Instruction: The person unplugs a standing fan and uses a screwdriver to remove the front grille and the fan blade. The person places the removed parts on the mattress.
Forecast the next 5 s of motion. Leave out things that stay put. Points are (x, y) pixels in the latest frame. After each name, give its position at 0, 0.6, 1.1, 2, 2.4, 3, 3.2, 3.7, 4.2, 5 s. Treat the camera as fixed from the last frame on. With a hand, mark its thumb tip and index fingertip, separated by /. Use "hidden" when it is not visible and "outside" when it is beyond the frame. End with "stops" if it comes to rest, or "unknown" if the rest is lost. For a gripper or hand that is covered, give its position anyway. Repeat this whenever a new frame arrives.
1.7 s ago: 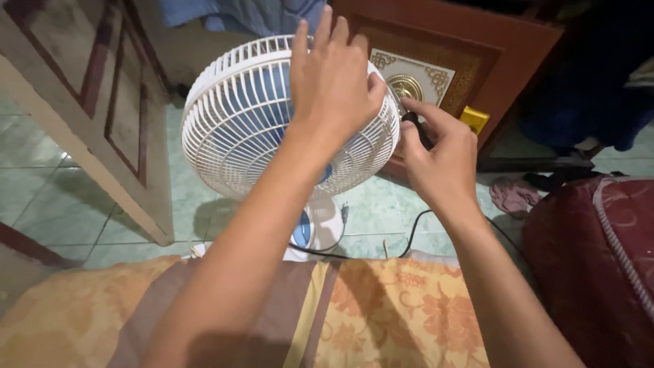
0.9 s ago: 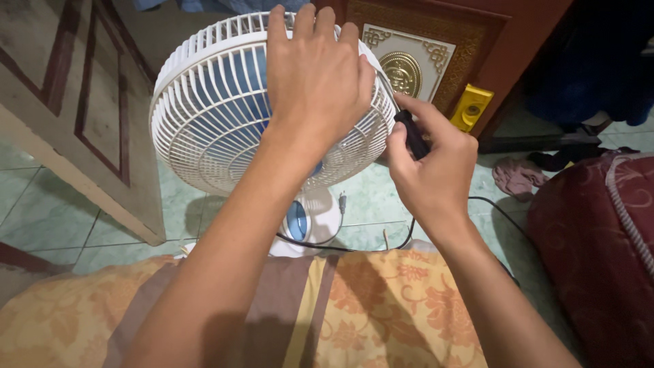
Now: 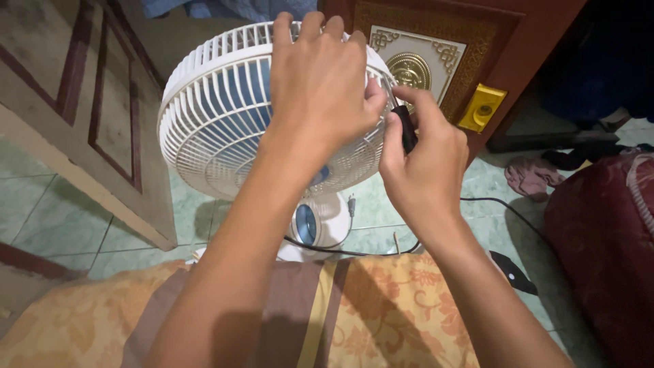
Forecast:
black-handled screwdriver: (400, 116) (411, 98) (428, 108) (202, 141) (202, 149) (187, 139) (219, 142) (196, 137) (171, 130) (105, 173)
white front fan grille with blue center cap: (261, 135) (282, 135) (272, 137) (304, 123) (292, 125) (295, 122) (293, 121) (295, 121) (295, 120) (291, 123)
white standing fan with blue blades: (296, 166) (297, 167) (275, 167) (277, 160) (276, 164) (285, 153) (286, 152) (285, 149) (280, 150) (277, 151)
left hand: (369, 81)/(347, 58) (365, 99)/(361, 42) (326, 76)/(308, 41) (191, 129)/(169, 89) (182, 106)/(170, 92) (182, 108)/(166, 94) (180, 104)/(158, 85) (183, 112)/(162, 69) (190, 117)/(169, 69) (188, 120)/(151, 64)
right hand: (392, 116)/(396, 91) (418, 105)/(414, 98) (427, 118)/(423, 106) (203, 151)/(183, 120) (206, 162)/(190, 129) (198, 165)/(182, 127) (208, 166)/(183, 122) (196, 155)/(178, 120) (163, 132)/(176, 118) (137, 201)/(89, 149)

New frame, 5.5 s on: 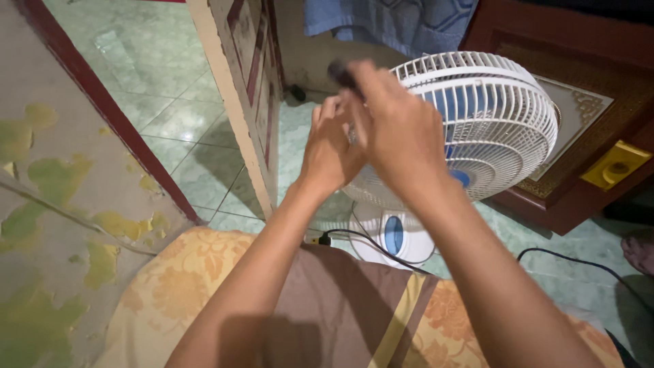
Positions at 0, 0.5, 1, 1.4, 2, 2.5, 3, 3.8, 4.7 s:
black-handled screwdriver: (343, 80) (474, 50) (515, 98) (523, 124) (512, 111) (509, 117) (635, 108) (631, 164) (582, 185)
white front fan grille with blue center cap: (458, 143) (449, 148) (455, 150) (449, 151) (449, 155) (449, 157) (453, 154) (450, 149) (454, 143)
white standing fan with blue blades: (434, 164) (433, 165) (443, 170) (443, 170) (443, 174) (441, 169) (446, 169) (454, 167) (461, 168)
left hand: (369, 134)/(361, 105) (378, 135)/(384, 84) (419, 104)/(459, 58) (457, 85)/(480, 45) (461, 96)/(481, 70) (470, 72)/(484, 50) (462, 84)/(474, 59) (443, 74)/(450, 54) (451, 60)/(454, 51)
right hand: (348, 93)/(354, 73) (503, 26)/(487, 35) (489, 108)/(507, 81) (500, 107)/(519, 118) (496, 133)/(541, 123) (490, 132)/(538, 131) (593, 115)/(579, 131) (631, 145)/(605, 149) (594, 173)/(574, 161)

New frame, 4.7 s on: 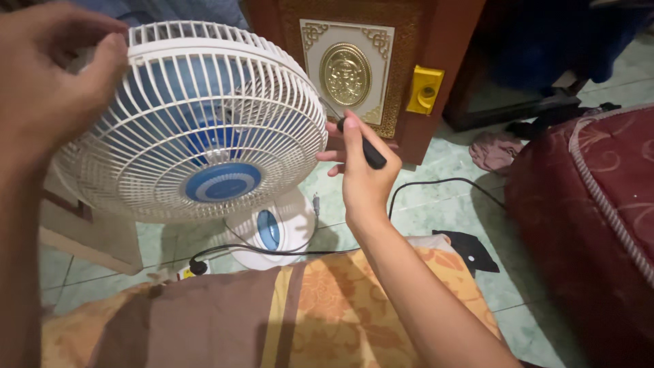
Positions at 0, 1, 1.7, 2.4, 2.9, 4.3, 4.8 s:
black-handled screwdriver: (354, 135) (369, 136) (366, 145) (349, 155) (339, 159) (350, 137) (343, 165)
white front fan grille with blue center cap: (199, 138) (209, 145) (211, 143) (212, 146) (212, 146) (179, 149) (175, 147)
white standing fan with blue blades: (225, 164) (227, 170) (237, 168) (234, 168) (235, 167) (199, 161) (199, 161)
left hand: (114, 41)/(122, 27) (308, 104)/(284, 96) (300, 152)/(308, 80) (299, 149)/(297, 81) (298, 155)/(302, 84) (307, 167)/(311, 74) (280, 169)/(295, 102)
right hand: (352, 121)/(344, 111) (373, 130)/(364, 128) (370, 136)/(359, 133) (348, 152)/(348, 134) (337, 155)/(340, 136) (343, 143)/(341, 138) (333, 164)/(336, 161)

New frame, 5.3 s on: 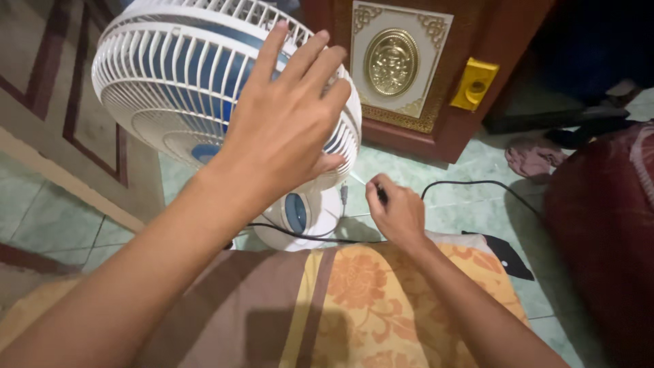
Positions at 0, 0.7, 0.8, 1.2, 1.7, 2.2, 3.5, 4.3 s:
black-handled screwdriver: (376, 190) (385, 177) (385, 176) (370, 179) (352, 182) hidden (201, 168) (145, 207)
white front fan grille with blue center cap: (215, 118) (216, 109) (220, 111) (225, 115) (218, 118) (220, 121) (227, 127) (254, 114)
left hand: (336, 159)/(340, 86) (350, 143)/(330, 105) (346, 129)/(317, 112) (342, 115)/(320, 109) (349, 117)/(337, 106) (349, 114)/(348, 114) (100, 146)/(73, 118) (141, 168)/(135, 151)
right hand: (370, 186)/(372, 187) (380, 171)/(381, 173) (380, 171)/(381, 173) (364, 176)/(366, 175) (345, 175)/(349, 171) (341, 185)/(347, 190) (188, 165)/(192, 151) (139, 215)/(122, 174)

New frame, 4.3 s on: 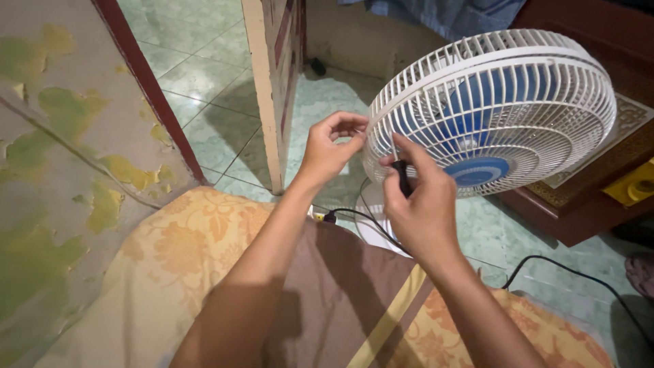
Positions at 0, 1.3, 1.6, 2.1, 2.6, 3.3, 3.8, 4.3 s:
black-handled screwdriver: (400, 169) (373, 181) (372, 177) (373, 172) (371, 167) (376, 171) (370, 159) (372, 188)
left hand: (363, 137)/(365, 122) (366, 149)/(362, 134) (365, 150)/(362, 134) (366, 146)/(362, 138) (365, 147)/(361, 136) (366, 146)/(362, 134) (367, 149)/(362, 137) (370, 154)/(365, 142)
right hand: (393, 172)/(396, 138) (370, 190)/(370, 162) (371, 187)/(371, 157) (367, 179)/(369, 157) (365, 177)/(368, 158) (368, 169)/(373, 158) (376, 160)/(381, 161) (381, 172)/(380, 175)

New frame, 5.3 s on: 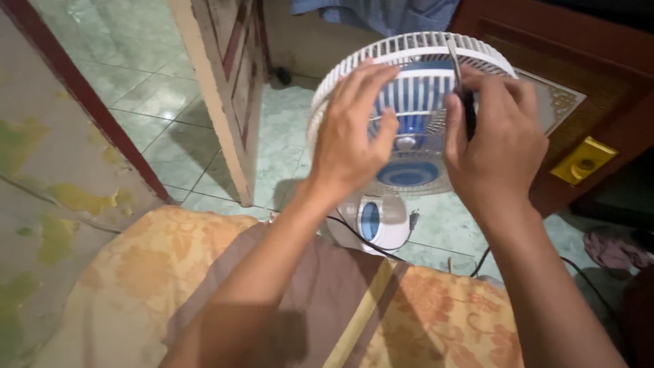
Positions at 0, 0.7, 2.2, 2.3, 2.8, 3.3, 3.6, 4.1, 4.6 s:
black-handled screwdriver: (463, 92) (440, 127) (433, 137) (436, 138) (483, 135) (494, 145) (504, 183) (529, 209) (537, 214)
white front fan grille with blue center cap: (409, 135) (395, 163) (379, 175) (380, 175) (394, 166) (399, 197) (402, 212) (417, 222) (425, 223)
white standing fan with blue blades: (401, 143) (401, 143) (394, 128) (392, 127) (402, 124) (401, 145) stops
left hand: (386, 115)/(392, 73) (356, 86)/(371, 59) (306, 122)/(299, 138) (304, 122)/(298, 140) (315, 149)/(317, 169) (315, 153)/(323, 180) (322, 163)/(336, 183) (319, 162)/(334, 188) (346, 190)/(353, 189)
right hand: (456, 100)/(464, 97) (421, 126)/(442, 148) (402, 142)/(420, 154) (404, 144)/(421, 155) (450, 119)/(457, 150) (471, 137)/(488, 186) (474, 170)/(495, 216) (497, 195)/(520, 240) (500, 197)/(525, 242)

